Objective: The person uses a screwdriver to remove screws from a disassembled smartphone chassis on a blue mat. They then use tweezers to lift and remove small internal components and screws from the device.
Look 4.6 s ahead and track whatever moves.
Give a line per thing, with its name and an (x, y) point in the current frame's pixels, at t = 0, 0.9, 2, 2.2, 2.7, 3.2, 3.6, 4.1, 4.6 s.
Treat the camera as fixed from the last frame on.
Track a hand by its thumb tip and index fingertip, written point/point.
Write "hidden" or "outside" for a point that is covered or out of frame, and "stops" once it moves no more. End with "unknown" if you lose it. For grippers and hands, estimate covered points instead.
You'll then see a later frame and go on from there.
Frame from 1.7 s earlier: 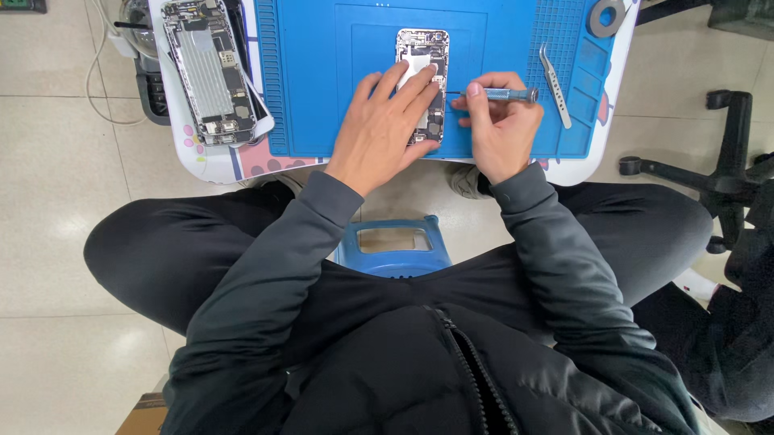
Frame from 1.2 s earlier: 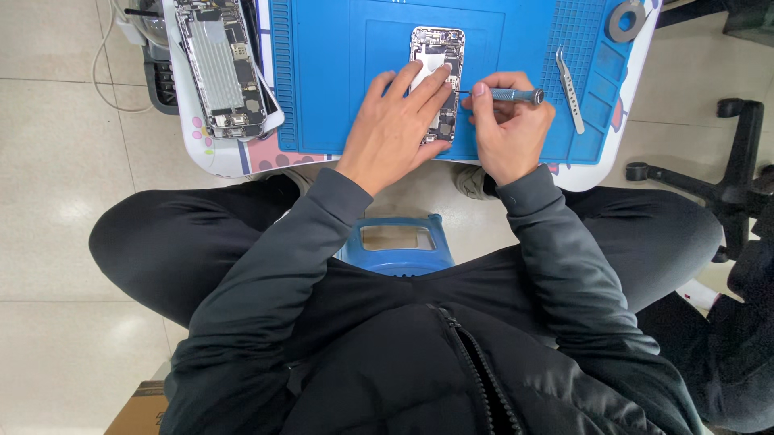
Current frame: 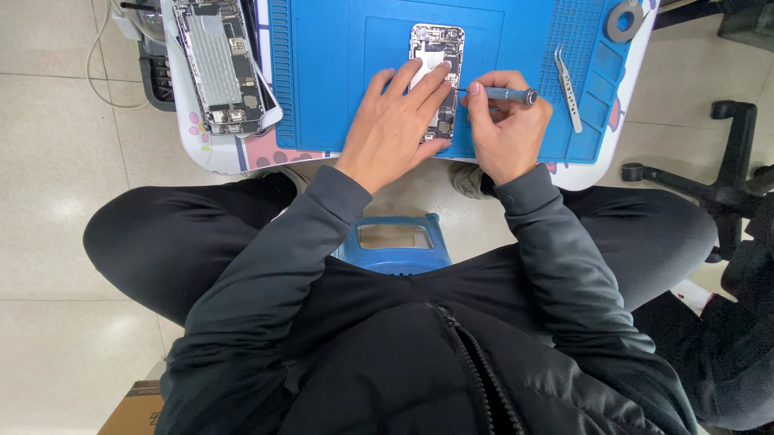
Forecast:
left hand: (450, 140)/(445, 81) (450, 140)/(446, 81) (448, 104)/(444, 98) (450, 105)/(446, 96) (447, 104)/(447, 103) (446, 106)/(445, 106) (445, 105)/(445, 105) (446, 115)/(451, 82) (447, 117)/(448, 81)
right hand: (474, 82)/(476, 90) (472, 80)/(475, 85) (484, 85)/(482, 91) (482, 86)/(482, 91) (482, 87)/(479, 93) (483, 89)/(481, 94) (483, 88)/(480, 93) (493, 83)/(488, 90) (473, 77)/(476, 82)

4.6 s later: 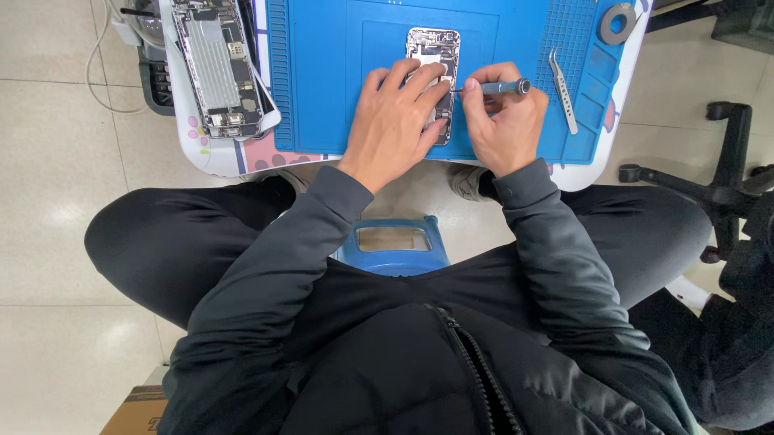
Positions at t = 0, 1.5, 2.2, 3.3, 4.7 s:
blue precision screwdriver: (491, 88) (483, 83) (484, 82) (480, 85) (463, 89)
left hand: (444, 119)/(445, 83) (443, 118)/(446, 84) (441, 121)/(443, 85) (449, 141)/(445, 85) (444, 148)/(447, 82)
right hand: (469, 79)/(473, 84) (456, 80)/(459, 66) (472, 70)/(476, 68) (473, 78)/(469, 63) (476, 79)/(468, 58)

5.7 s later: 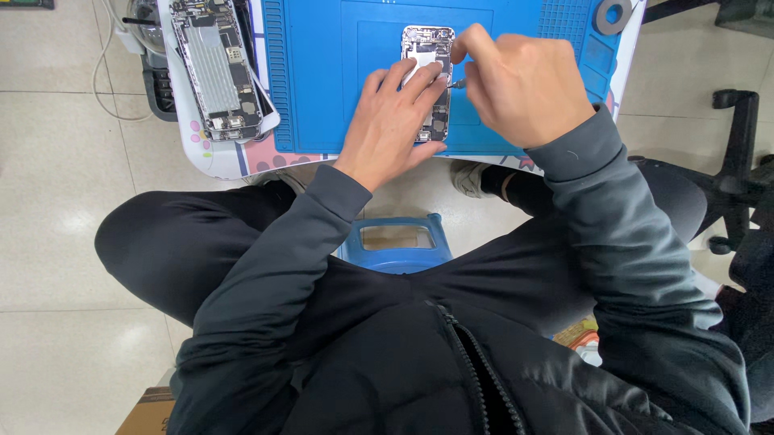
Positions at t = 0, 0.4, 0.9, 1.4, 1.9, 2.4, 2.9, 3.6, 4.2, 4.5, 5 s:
blue precision screwdriver: (462, 83) (460, 84) (458, 85) (461, 86) (455, 82) (448, 78) (449, 79) (582, 51) (496, 80) (492, 81) (480, 94)
left hand: (443, 144)/(440, 79) (443, 143)/(440, 80) (442, 143)/(440, 80) (443, 143)/(441, 78) (442, 143)/(440, 80) (442, 144)/(439, 83) (443, 144)/(442, 90) (446, 129)/(432, 83) (444, 123)/(436, 86) (441, 124)/(434, 93) (450, 96)/(446, 77)
right hand: (477, 61)/(465, 52) (458, 64)/(462, 52) (464, 68)/(466, 54) (468, 69)/(466, 53) (457, 67)/(465, 59) (457, 69)/(460, 61) (458, 62)/(464, 53) (575, 39)/(575, 41) (487, 83)/(492, 70) (491, 85)/(492, 74) (478, 98)/(471, 79)

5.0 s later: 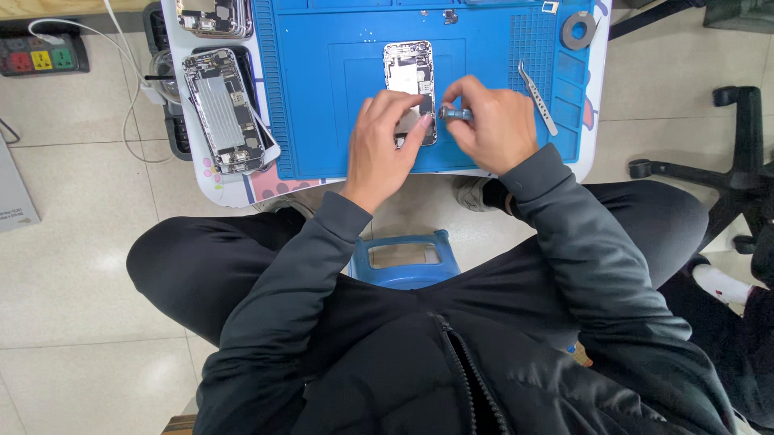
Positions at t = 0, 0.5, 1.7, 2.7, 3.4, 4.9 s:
blue precision screwdriver: (460, 114) (456, 120) (500, 78) (485, 96) stops
left hand: (427, 118)/(423, 101) (429, 105)/(437, 109) (401, 75)/(422, 87) (411, 77)/(441, 88) (414, 79)/(443, 86) (419, 80)/(445, 88)
right hand: (458, 117)/(449, 101) (435, 115)/(439, 108) (533, 34)/(464, 62) (455, 82)/(462, 88) stops

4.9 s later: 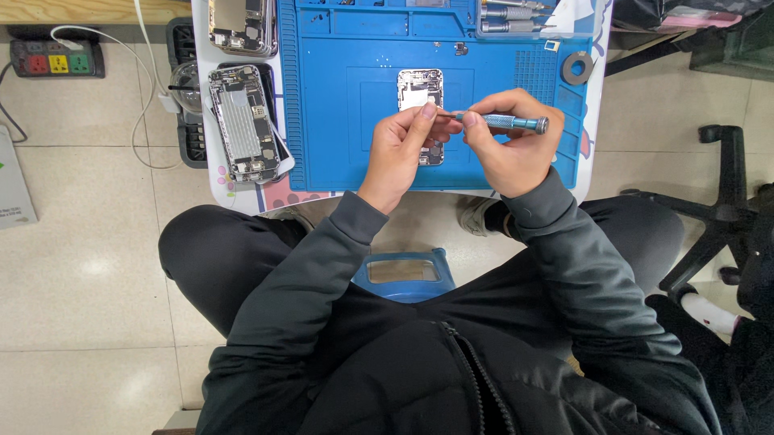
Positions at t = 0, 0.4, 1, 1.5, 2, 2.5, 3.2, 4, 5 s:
blue precision screwdriver: (495, 120) (499, 118) (500, 117) (476, 124) (470, 128) (466, 131) (460, 125) (447, 125) (444, 126)
left hand: (433, 105)/(456, 113) (423, 102)/(457, 115) (434, 168)/(434, 123) stops
right hand: (468, 109)/(473, 111) (477, 106)/(480, 110) (480, 107)/(477, 118) (451, 119)/(457, 125) (447, 121)/(454, 129) (444, 122)/(451, 131) (439, 126)/(454, 109) (444, 115)/(447, 98) (448, 107)/(451, 106)

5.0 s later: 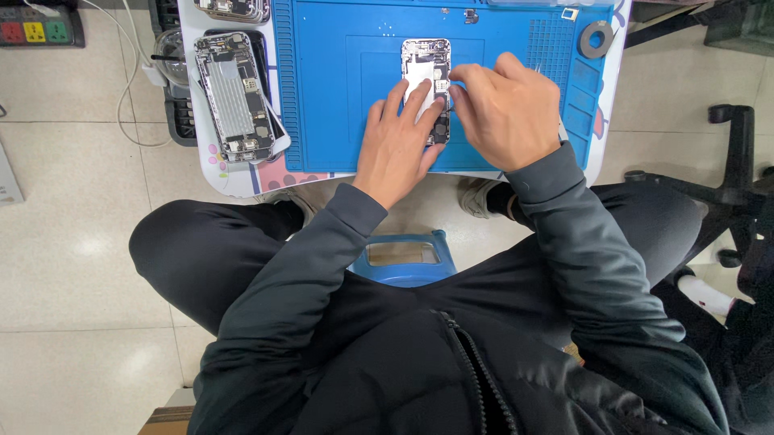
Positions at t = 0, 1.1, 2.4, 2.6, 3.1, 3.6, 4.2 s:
blue precision screwdriver: (451, 101) (450, 103) (579, 57) (613, 68) (600, 82) (600, 93) hidden
curved metal tweezers: (562, 130) (562, 130) (562, 130) (562, 130) (562, 130) (562, 130) (568, 30)
left hand: (441, 145)/(440, 100) (442, 144)/(439, 98) (424, 77)/(424, 54) (423, 70)/(425, 53) (425, 54)/(422, 53) (398, 51)/(414, 51) (420, 54)/(422, 57)
right hand: (457, 81)/(460, 79) (456, 93)/(460, 85) (581, 64)/(584, 37) (610, 74)/(627, 45) (593, 94)/(613, 69) (593, 84)/(595, 82) (539, 69)/(535, 54)

